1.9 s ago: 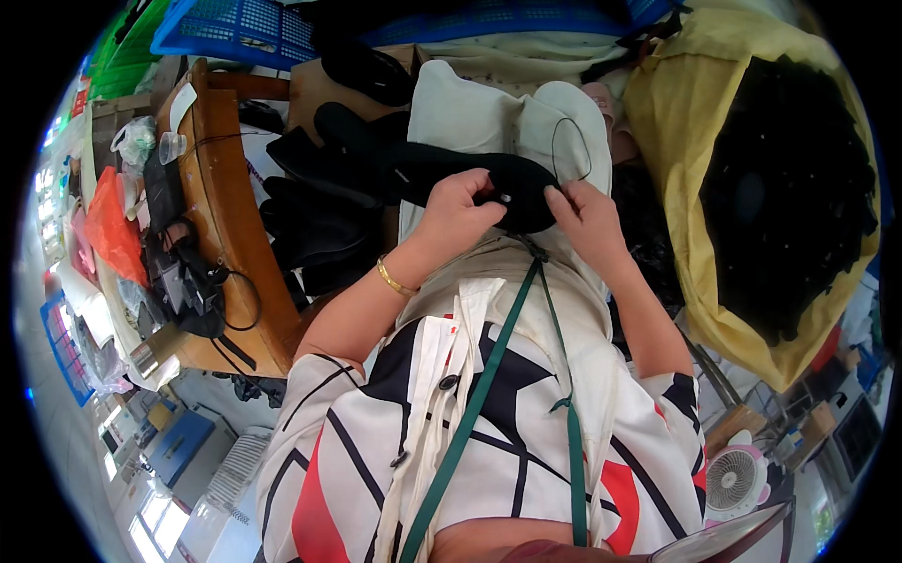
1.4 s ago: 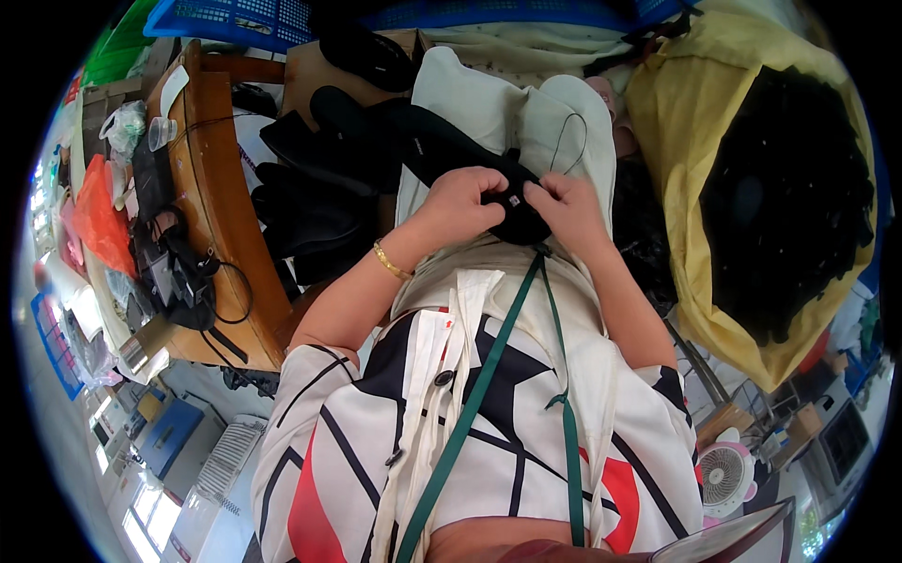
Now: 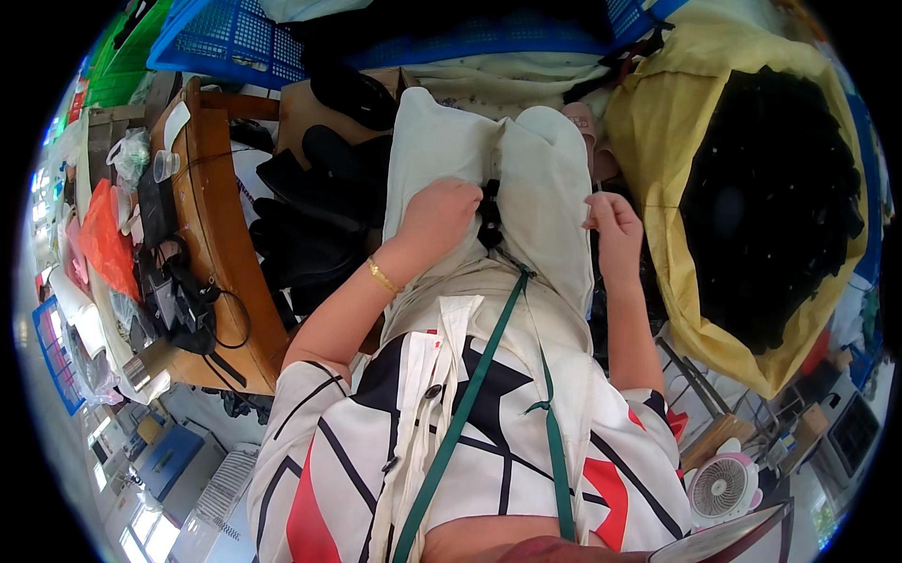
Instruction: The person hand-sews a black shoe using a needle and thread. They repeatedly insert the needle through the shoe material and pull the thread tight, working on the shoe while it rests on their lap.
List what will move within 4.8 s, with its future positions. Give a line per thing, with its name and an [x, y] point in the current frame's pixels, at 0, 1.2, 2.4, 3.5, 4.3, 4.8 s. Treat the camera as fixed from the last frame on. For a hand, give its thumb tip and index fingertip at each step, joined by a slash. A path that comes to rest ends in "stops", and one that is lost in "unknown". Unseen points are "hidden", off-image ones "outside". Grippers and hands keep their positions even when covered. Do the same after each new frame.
black bow with pink gem: hidden [483, 202] [479, 218] [481, 229] [474, 240] [479, 239]
needle with black thread: [586, 204] [516, 203] [531, 183] [488, 222] [493, 236] [494, 234]
left hand: [475, 204]/[477, 200] [476, 205]/[477, 201] [469, 225]/[474, 211] [469, 237]/[472, 226] [467, 246]/[472, 232] [470, 248]/[474, 228]
right hand: [599, 199]/[588, 202] [502, 201]/[505, 195] [528, 198]/[523, 183] [497, 241]/[498, 233] [517, 242]/[506, 234] [516, 243]/[505, 235]

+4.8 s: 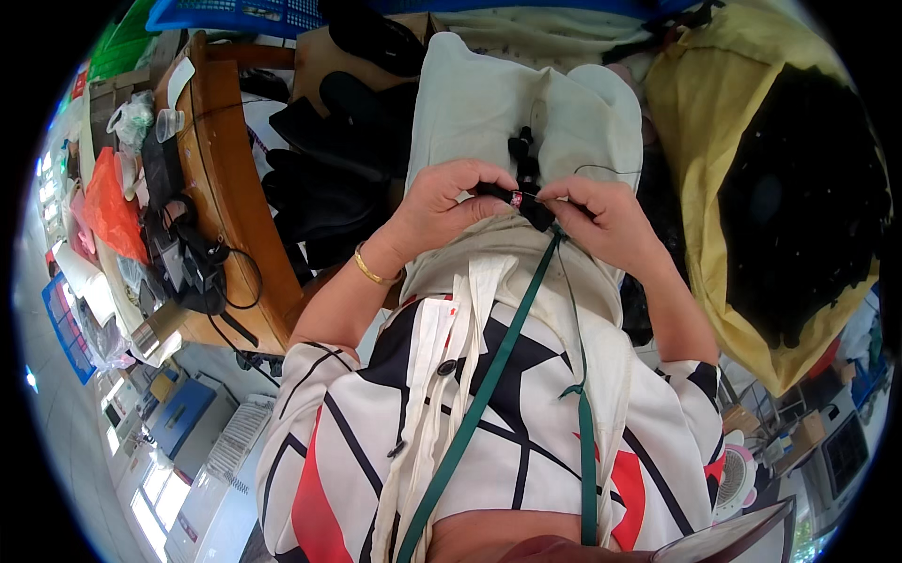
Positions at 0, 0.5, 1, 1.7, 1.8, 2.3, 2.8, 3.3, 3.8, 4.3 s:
black bow with pink gem: [516, 200] [514, 197] [514, 198] [521, 192] [520, 195] [511, 202] [512, 214] [510, 217] [513, 224] [517, 226]
needle with black thread: [533, 196] [543, 170] [536, 182] [533, 190] [534, 192] [537, 196] [525, 212] [519, 216] [521, 222] [524, 222]
left hand: [506, 209]/[512, 188] [504, 203]/[504, 191] [501, 191]/[503, 189] [510, 204]/[517, 187] [511, 206]/[517, 188] [503, 212]/[509, 195] [503, 223]/[509, 206] [500, 226]/[505, 210] [505, 233]/[511, 216] [507, 235]/[512, 220]
right hand: [556, 207]/[545, 198] [557, 180]/[544, 169] [532, 208]/[531, 198] [542, 203]/[542, 193] [540, 204]/[538, 197] [551, 204]/[548, 199] [550, 222]/[537, 212] [549, 228]/[531, 218] [533, 230]/[523, 226] [541, 233]/[525, 226]

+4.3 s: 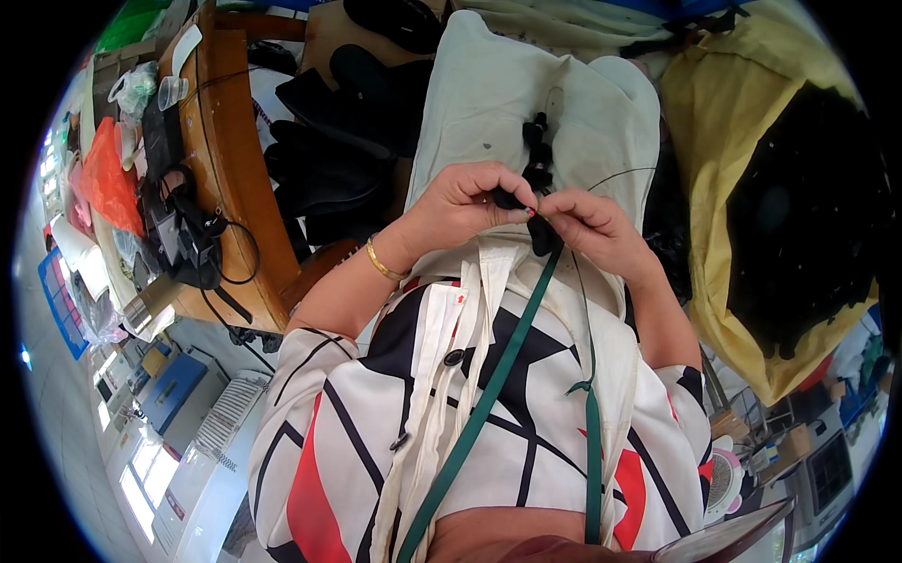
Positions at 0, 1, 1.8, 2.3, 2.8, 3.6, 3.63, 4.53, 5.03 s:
black cloth shoe: [393, 20] [393, 20] [393, 20] [381, 13] [424, 9] [475, 135] stops
black bow with pink gem: [530, 213] [530, 187] [498, 146] [556, 92] [571, 104] [510, 147] [503, 145] [498, 152] [500, 155]
needle with black thread: [537, 210] [536, 185] [763, 146] [582, 100] [605, 115] [549, 138] [538, 145] [514, 134] [513, 138]
left hand: [519, 221]/[525, 206] [524, 201]/[528, 187] [501, 155]/[500, 150] [453, 19]/[427, 17] [434, 13]/[441, 4] [500, 156]/[502, 136] [500, 153]/[504, 137] [497, 128]/[490, 126] [501, 131]/[492, 128]
right hand: [553, 222]/[538, 214] [545, 193]/[545, 183] [749, 154]/[752, 147] [574, 111]/[576, 108] [591, 125]/[590, 117] [525, 169]/[528, 156] [515, 174]/[518, 160] [528, 150]/[524, 143] [523, 147]/[519, 147]

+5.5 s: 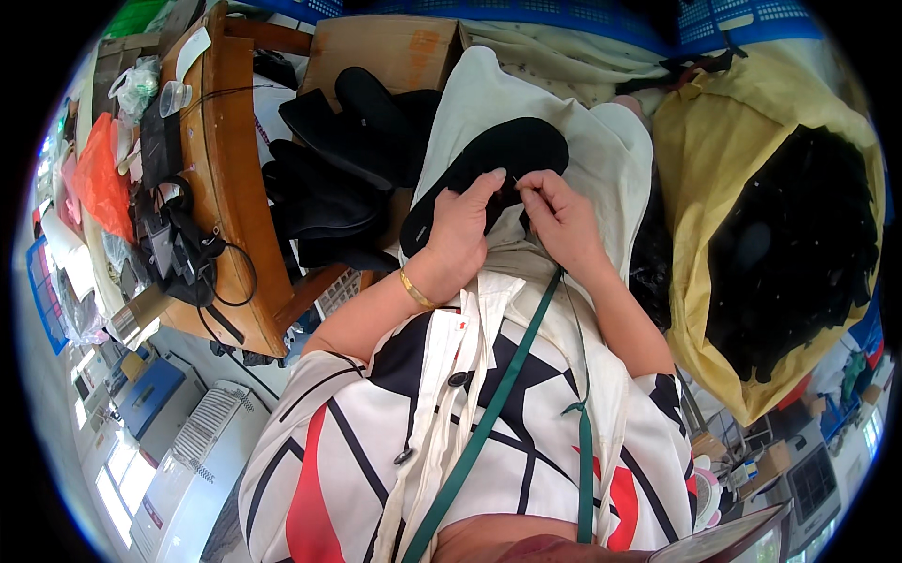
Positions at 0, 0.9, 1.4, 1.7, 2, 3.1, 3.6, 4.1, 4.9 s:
black cloth shoe: [479, 172] [539, 161] [565, 217] [560, 215] [542, 206] stops
black bow with pink gem: [500, 198] [541, 203] [527, 198] [525, 229] [525, 233] [531, 238] [553, 252] [554, 252] [527, 235]
needle with black thread: [516, 182] [594, 196] [662, 226] [738, 270] [587, 241] [542, 242] [579, 241] [579, 239] [535, 234]
left hand: [501, 173]/[500, 180] [543, 223]/[537, 202] [546, 208]/[536, 211] [538, 233]/[528, 226] [525, 221]/[528, 226] [526, 225]/[533, 229] [547, 252]/[548, 245] [547, 254]/[548, 248] [523, 241]/[526, 229]
right hand: [526, 196]/[524, 190] [616, 182]/[607, 183] [690, 226]/[683, 230] [737, 264]/[731, 266] [591, 248]/[586, 239] [556, 261]/[550, 251] [559, 261]/[558, 263] [563, 268]/[551, 241] [541, 242]/[543, 231]

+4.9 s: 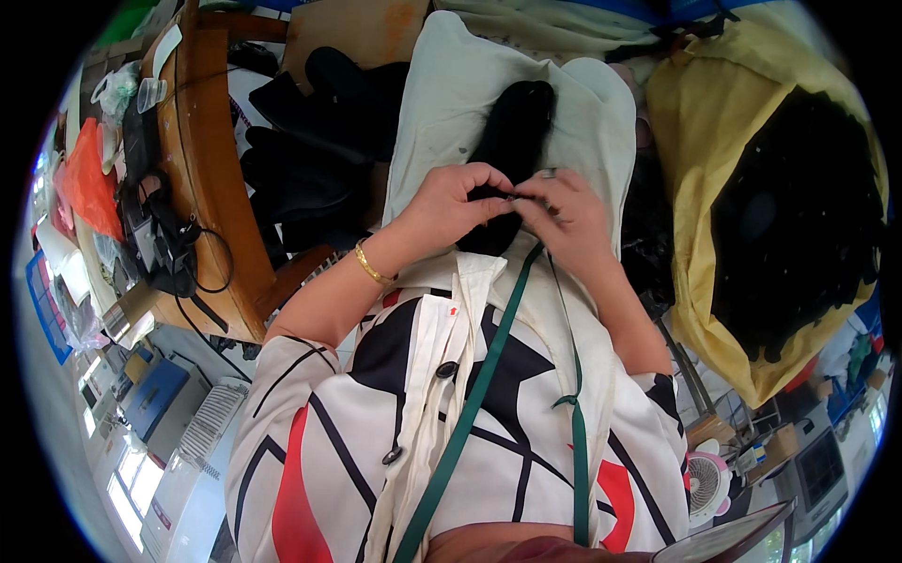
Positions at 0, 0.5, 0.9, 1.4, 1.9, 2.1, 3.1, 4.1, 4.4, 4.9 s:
black bow with pink gem: [509, 198] [495, 219] [491, 222] [487, 225] [493, 223] [493, 222] [490, 219] stops
needle with black thread: [517, 196] [633, 219] [760, 236] [503, 207] [502, 207] [502, 207] [536, 152] [501, 215] stops
left hand: [506, 205]/[509, 193] [489, 225]/[497, 212] [486, 227]/[493, 214] [481, 229]/[485, 220] [484, 233]/[488, 223] [484, 232]/[489, 222] [483, 226]/[484, 214] [482, 223]/[478, 209] stops
right hand: [524, 204]/[526, 192] [665, 191]/[655, 199] [775, 241]/[769, 229] [519, 220]/[515, 212] [520, 222]/[514, 210] [520, 221]/[513, 209] [545, 137]/[535, 152] [524, 229]/[514, 217] [521, 230]/[513, 217] [509, 230]/[505, 219]

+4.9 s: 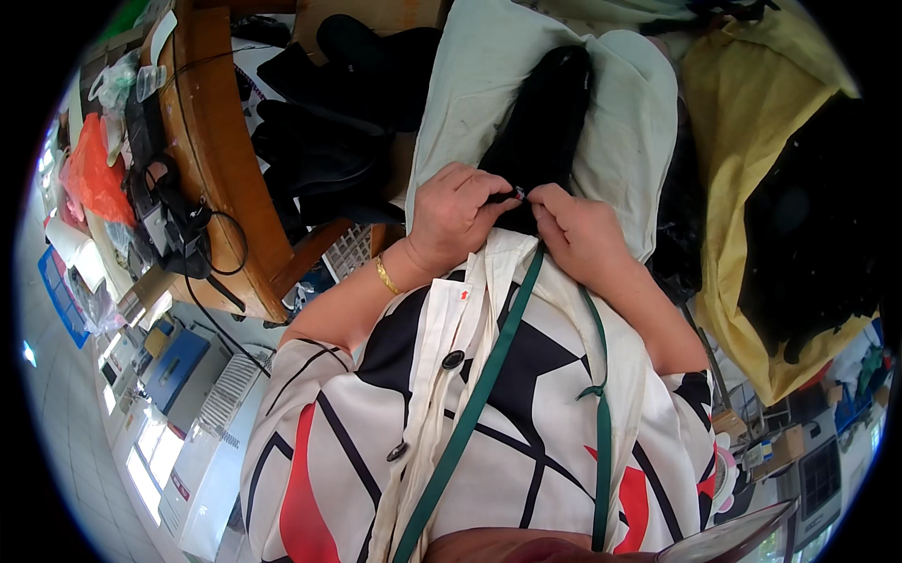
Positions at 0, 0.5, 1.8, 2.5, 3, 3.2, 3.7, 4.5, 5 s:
needle with black thread: [527, 196] [524, 198] [512, 180] [640, 139] [759, 117] [803, 114] [514, 148] [565, 103] [587, 131]
left hand: [508, 203]/[503, 191] [507, 203]/[505, 191] [509, 211]/[515, 194] [498, 206]/[491, 194] [505, 199]/[505, 189] [508, 201]/[509, 190] [512, 203]/[517, 190] [513, 190]/[510, 182] [495, 210]/[472, 187]
right hand: [538, 212]/[535, 201] [546, 215]/[536, 200] [522, 179]/[523, 177] [495, 182]/[508, 177] [622, 88]/[605, 112] [821, 125]/[813, 118] [550, 188]/[530, 169] [562, 115]/[575, 131] [592, 125]/[596, 126]

